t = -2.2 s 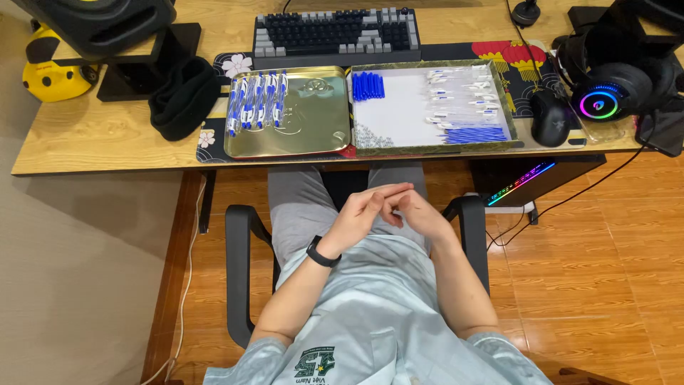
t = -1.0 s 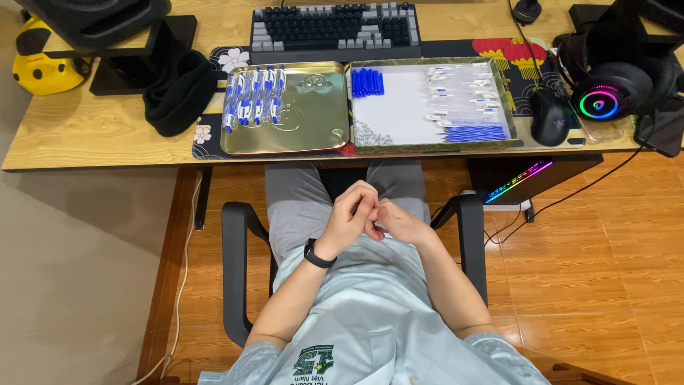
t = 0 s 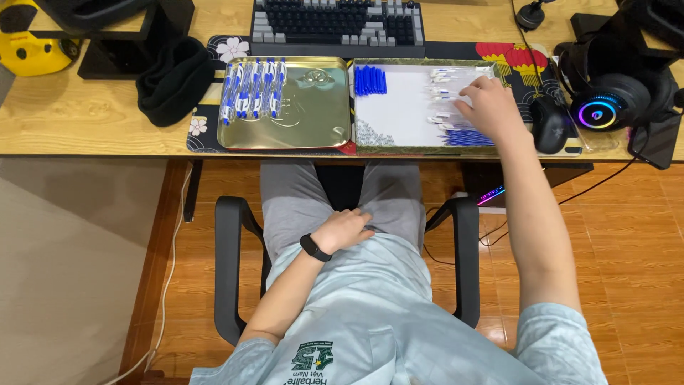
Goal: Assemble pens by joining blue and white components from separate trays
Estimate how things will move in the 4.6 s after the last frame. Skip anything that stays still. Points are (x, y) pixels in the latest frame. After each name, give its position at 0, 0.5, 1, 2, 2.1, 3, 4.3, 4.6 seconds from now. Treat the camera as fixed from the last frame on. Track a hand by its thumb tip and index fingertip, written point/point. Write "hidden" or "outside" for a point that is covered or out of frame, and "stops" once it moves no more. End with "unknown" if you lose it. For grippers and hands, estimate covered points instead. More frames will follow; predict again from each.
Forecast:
clear pen barrel with white clip: hidden (461, 104) (375, 154) (386, 214) (386, 210) (355, 177) (347, 170) (353, 174)
left hand: (374, 232)/(368, 221) (374, 232)/(369, 221) (374, 187)/(379, 177) (384, 216)/(383, 212) (383, 216)/(384, 212) (355, 182)/(359, 170) (350, 175)/(350, 162) (355, 178)/(354, 171)
right hand: (457, 103)/(462, 98) (457, 109)/(462, 103) (389, 160)/(388, 147) (368, 120)/(368, 118) (363, 119)/(365, 119) (387, 120)/(378, 115) (385, 155)/(381, 141) (456, 123)/(455, 118)

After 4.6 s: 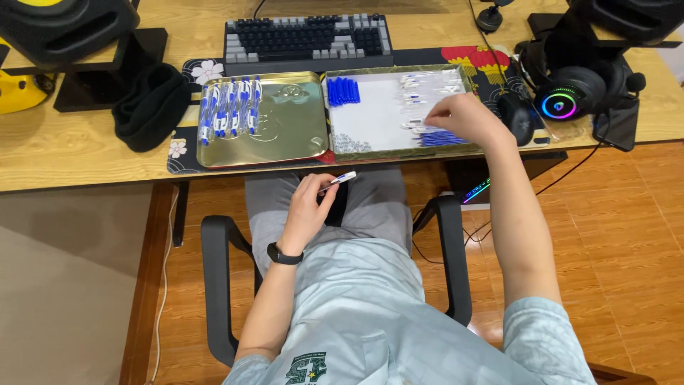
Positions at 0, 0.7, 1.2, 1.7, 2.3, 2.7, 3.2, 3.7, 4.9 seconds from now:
thin blue ink refill: hidden (451, 138) (412, 161) (384, 183) (396, 162) (373, 171) (383, 167) (382, 168) hidden
left hand: (336, 186)/(334, 180) (337, 187)/(336, 181) (341, 193)/(338, 180) (345, 196)/(345, 191) (345, 194)/(346, 185) (345, 193)/(353, 179) (341, 195)/(354, 178) (343, 195)/(357, 178) (342, 193)/(345, 183)
right hand: (428, 126)/(427, 121) (435, 138)/(437, 136) (397, 166)/(386, 161) (374, 189)/(370, 184) (411, 154)/(410, 149) (383, 169)/(380, 162) (394, 165)/(391, 157) (392, 165)/(390, 158) (369, 105)/(362, 96)

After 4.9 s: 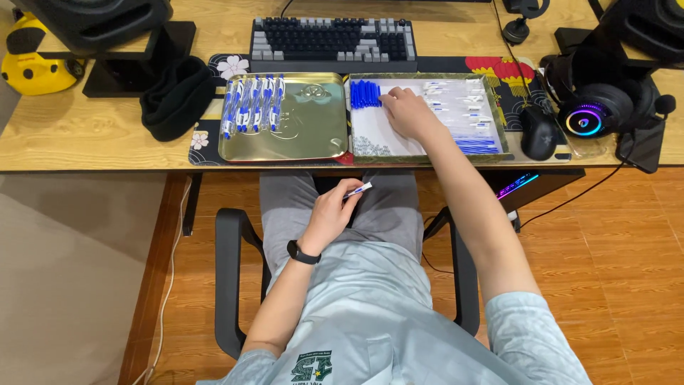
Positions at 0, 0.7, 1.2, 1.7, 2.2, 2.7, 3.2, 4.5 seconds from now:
blue pen plunger: (379, 95) (378, 109) (389, 129) (375, 191) (374, 193) (372, 193) (372, 193) (380, 193)
right hand: (389, 109)/(383, 100) (388, 117)/(386, 115) (388, 130)/(389, 111) (384, 185)/(385, 175) (382, 184)/(384, 178) (380, 188)/(385, 183) (376, 190)/(383, 185) (395, 192)/(395, 156)

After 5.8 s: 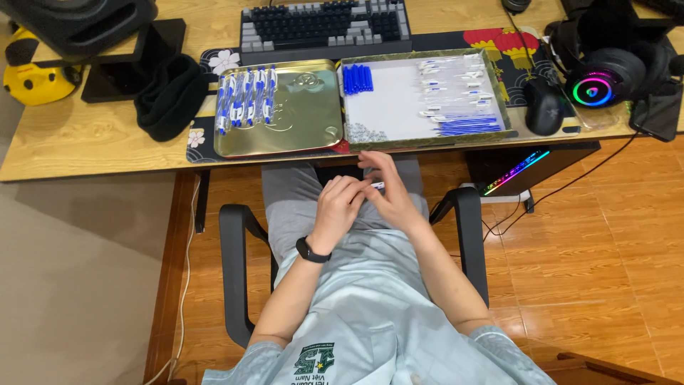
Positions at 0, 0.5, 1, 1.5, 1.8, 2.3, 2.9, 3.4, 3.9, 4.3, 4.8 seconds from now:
clear pen barrel with white clip: (367, 187) (353, 182) (358, 187) (322, 169) (292, 146) (297, 118) (283, 100) (271, 90) (274, 98) stops
blue pen plunger: hidden (379, 173) (336, 169) (294, 165) (270, 161) hidden hidden hidden hidden hidden hidden
left hand: (367, 188)/(370, 184) (359, 185)/(362, 176) (365, 188)/(366, 179) (321, 171)/(324, 162) (292, 149)/(295, 140) (291, 124)/(292, 119) (287, 112)/(285, 116) (286, 104)/(280, 110) (328, 134)/(330, 129) (365, 195)/(388, 193) (358, 192)/(378, 189)
right hand: (362, 186)/(364, 151) (398, 166)/(390, 144) (386, 174)/(381, 145) (406, 157)/(402, 137) (397, 158)/(394, 139) (394, 159)/(391, 140) (392, 160)/(393, 136) (394, 160)/(395, 137) (387, 163)/(378, 171) (357, 216)/(365, 238) (366, 192)/(368, 221)

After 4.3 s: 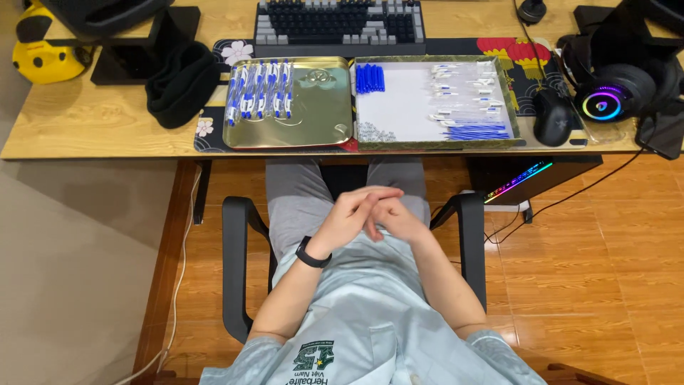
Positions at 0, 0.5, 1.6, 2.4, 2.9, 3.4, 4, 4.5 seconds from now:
clear pen barrel with white clip: hidden hidden hidden (467, 107) (382, 163) (383, 213) (380, 217) (362, 190)
left hand: (375, 193)/(398, 192) (368, 189)/(389, 187) (356, 172)/(375, 180) (365, 173)/(377, 182) (374, 182)/(374, 165) (380, 216)/(381, 211) (379, 224)/(377, 216) (366, 196)/(363, 187)
right hand: (364, 213)/(370, 235) (375, 189)/(375, 218) (435, 153)/(425, 168) (448, 114)/(448, 109) (387, 162)/(382, 146) (395, 119)/(393, 117) (379, 124)/(381, 123) (389, 111)/(391, 102)

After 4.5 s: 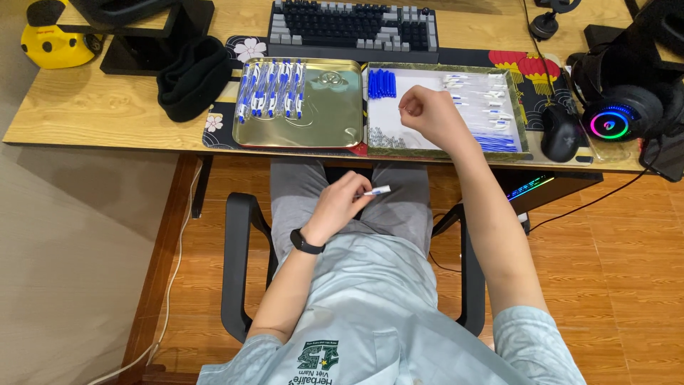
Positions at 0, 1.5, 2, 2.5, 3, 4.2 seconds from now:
clear pen barrel with white clip: (369, 194) (360, 181) (364, 180) (367, 182) (364, 181) (361, 192)
thin blue ink refill: hidden hidden (487, 145) (485, 120) (487, 167) (409, 169)
left hand: (372, 200)/(369, 191) (365, 183)/(360, 177) (370, 184)/(366, 179) (371, 185)/(366, 180) (371, 184)/(370, 174) (379, 189)/(380, 184)
right hand: (400, 116)/(402, 108) (421, 149)/(421, 145) (479, 148)/(480, 146) (483, 126)/(480, 115) (474, 158)/(477, 149) (410, 170)/(439, 149)

